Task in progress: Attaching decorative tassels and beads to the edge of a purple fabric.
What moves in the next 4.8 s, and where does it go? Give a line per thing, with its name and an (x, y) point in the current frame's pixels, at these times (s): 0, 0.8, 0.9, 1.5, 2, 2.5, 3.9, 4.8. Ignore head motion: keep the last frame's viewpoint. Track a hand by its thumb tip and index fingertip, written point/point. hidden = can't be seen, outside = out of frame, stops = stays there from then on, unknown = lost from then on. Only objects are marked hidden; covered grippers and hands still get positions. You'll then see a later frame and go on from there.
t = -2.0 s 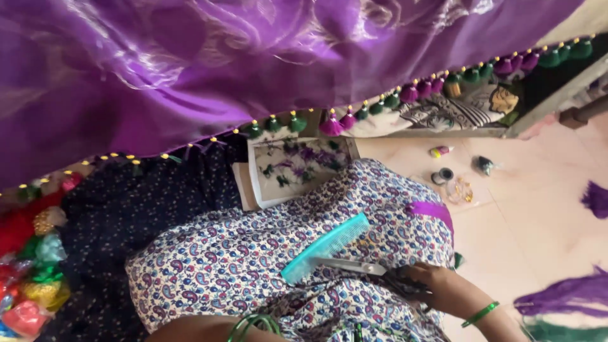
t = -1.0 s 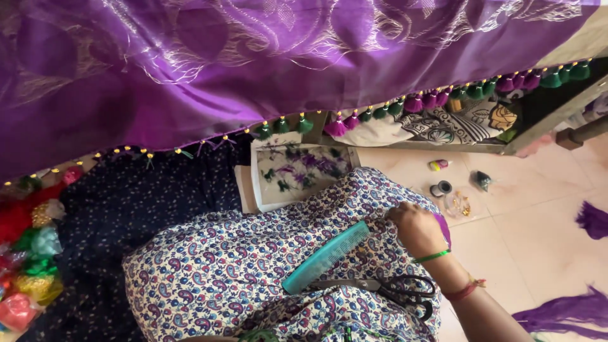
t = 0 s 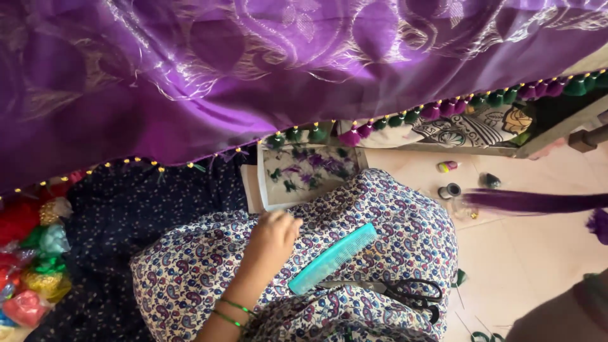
purple silk thread bundle: (532, 201) (451, 189) (447, 186) (390, 193) (395, 195) (359, 163) (354, 163) (354, 156)
left hand: (303, 222)/(300, 223) (336, 134)/(340, 128) (337, 135)/(345, 137) (329, 138)/(334, 133) (329, 137)/(330, 135) (344, 161)/(345, 157) (348, 174)/(349, 171) (353, 140)/(344, 138)
right hand: (591, 189)/(557, 189) (496, 161)/(508, 155) (476, 162)/(486, 153) (439, 173)/(445, 163) (429, 174)/(435, 162) (376, 162)/(363, 146) (372, 158)/(364, 149) (386, 155)/(386, 146)

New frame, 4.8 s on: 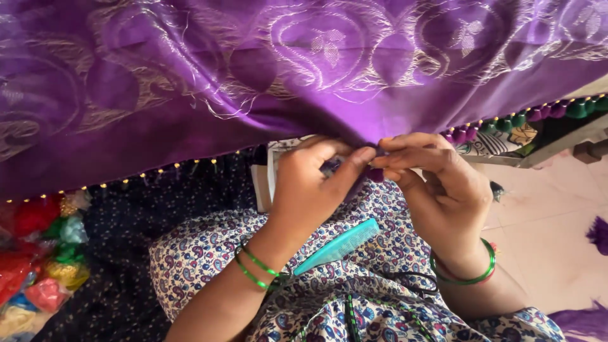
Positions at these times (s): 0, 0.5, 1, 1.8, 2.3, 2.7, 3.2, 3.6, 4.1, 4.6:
purple silk thread bundle: (367, 166) (368, 177) (370, 169) (439, 122) (461, 138) (465, 163) (340, 206) (348, 178) (357, 189) (345, 188)
left hand: (366, 152)/(358, 150) (370, 160)/(390, 167) (370, 150)/(385, 167) (370, 160)/(378, 182) (362, 161)/(373, 174) (346, 166)/(353, 162) (350, 165)/(357, 163) (345, 177)/(357, 172) (354, 169)/(349, 155) (346, 168)/(351, 165)
right hand: (394, 167)/(395, 159) (402, 162)/(407, 154) (398, 154)/(411, 159) (571, 70)/(575, 70) unknown

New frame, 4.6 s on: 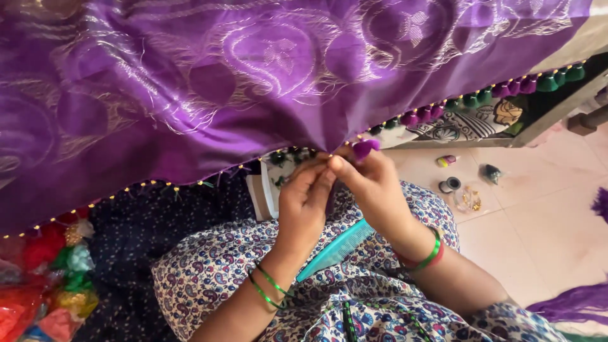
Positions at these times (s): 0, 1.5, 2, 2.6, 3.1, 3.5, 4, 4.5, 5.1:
turquoise comb: (337, 249) (335, 258) (365, 173) (388, 234) (349, 254) stops
purple silk thread bundle: (332, 190) (331, 180) (318, 168) (309, 192) (325, 168) (328, 190) (348, 201) (353, 186) (333, 186)
left hand: (330, 170)/(336, 167) (326, 154)/(339, 160) (319, 154)/(328, 159) (318, 156)/(330, 163) (326, 168)/(326, 165) (321, 168)/(317, 164) (326, 157)/(334, 155) (330, 160)/(337, 153) (330, 164)/(340, 161)
right hand: (336, 161)/(334, 155) (359, 245)/(347, 240) (395, 172)/(369, 164) (408, 196)/(385, 212) (339, 188)/(339, 170) (342, 160)/(330, 175) (354, 188)/(334, 201) (365, 185)/(348, 200) (333, 211)/(325, 226)

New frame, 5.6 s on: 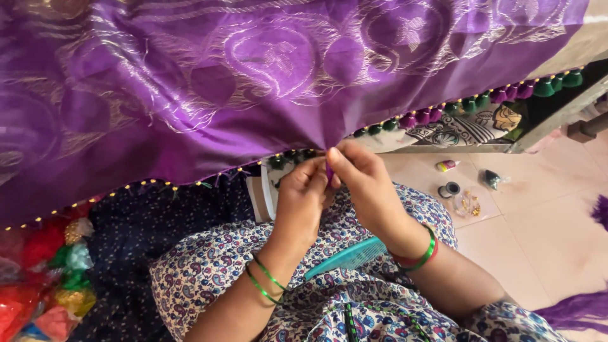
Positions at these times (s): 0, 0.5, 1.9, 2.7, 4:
purple silk thread bundle: (330, 173) (335, 186) (327, 178) (338, 199) (342, 184)
left hand: (326, 170)/(336, 167) (328, 165)/(328, 158) (327, 170)/(330, 164) (336, 167)/(346, 163) (342, 160)/(349, 161)
right hand: (333, 155)/(331, 158) (338, 168)/(331, 176) (331, 163)/(334, 154) (345, 178)/(336, 183) (308, 6)/(293, 18)

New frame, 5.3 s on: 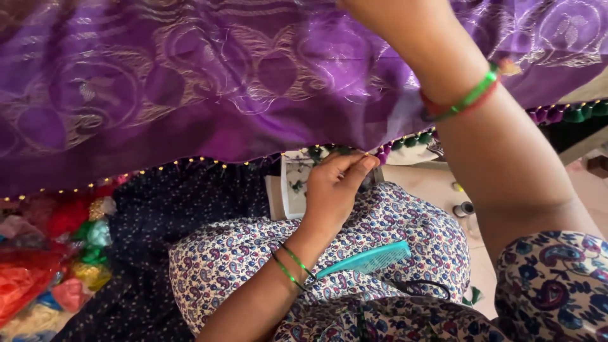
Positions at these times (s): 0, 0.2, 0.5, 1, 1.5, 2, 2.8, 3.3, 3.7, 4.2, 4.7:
purple silk thread bundle: (364, 181) (359, 190) (356, 181) (362, 183) (369, 179) (366, 195) (357, 193) (338, 194) (333, 190) (326, 173) (337, 182)
thin light-colored tying thread: hidden hidden hidden (397, 195) (383, 199) (370, 203) (355, 201) (351, 160) (331, 166) (338, 158) (352, 165)
left hand: (370, 162)/(373, 158) (368, 161)/(372, 159) (365, 157)/(369, 156) (351, 156)/(360, 155) (361, 159)/(372, 160) (364, 164)/(375, 165) (354, 162)/(362, 165) (355, 173)/(358, 173) (338, 162)/(341, 160) (338, 163)/(337, 160) (340, 167)/(343, 159)

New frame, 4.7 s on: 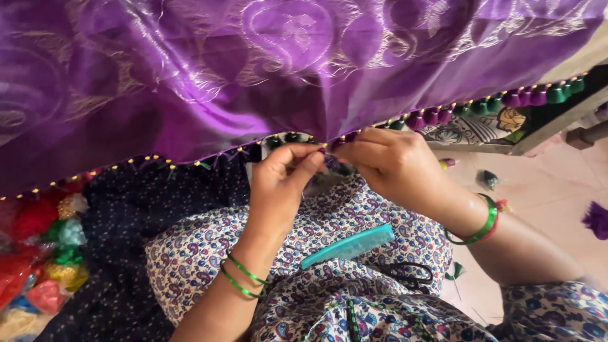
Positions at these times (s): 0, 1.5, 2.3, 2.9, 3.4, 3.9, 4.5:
purple silk thread bundle: (315, 173) (319, 180) (324, 182) (328, 183) (302, 170) (306, 159) (330, 169)
left hand: (318, 157)/(321, 148) (320, 157)/(322, 149) (324, 155)/(323, 148) (331, 158)/(331, 149) (318, 158)/(315, 152) (315, 150)/(315, 144) (331, 158)/(321, 155)
right hand: (356, 160)/(341, 153) (352, 157)/(341, 149) (330, 142)/(321, 135) (366, 162)/(353, 153) (346, 168)/(325, 154) (324, 147)/(314, 133) (339, 148)/(335, 147)

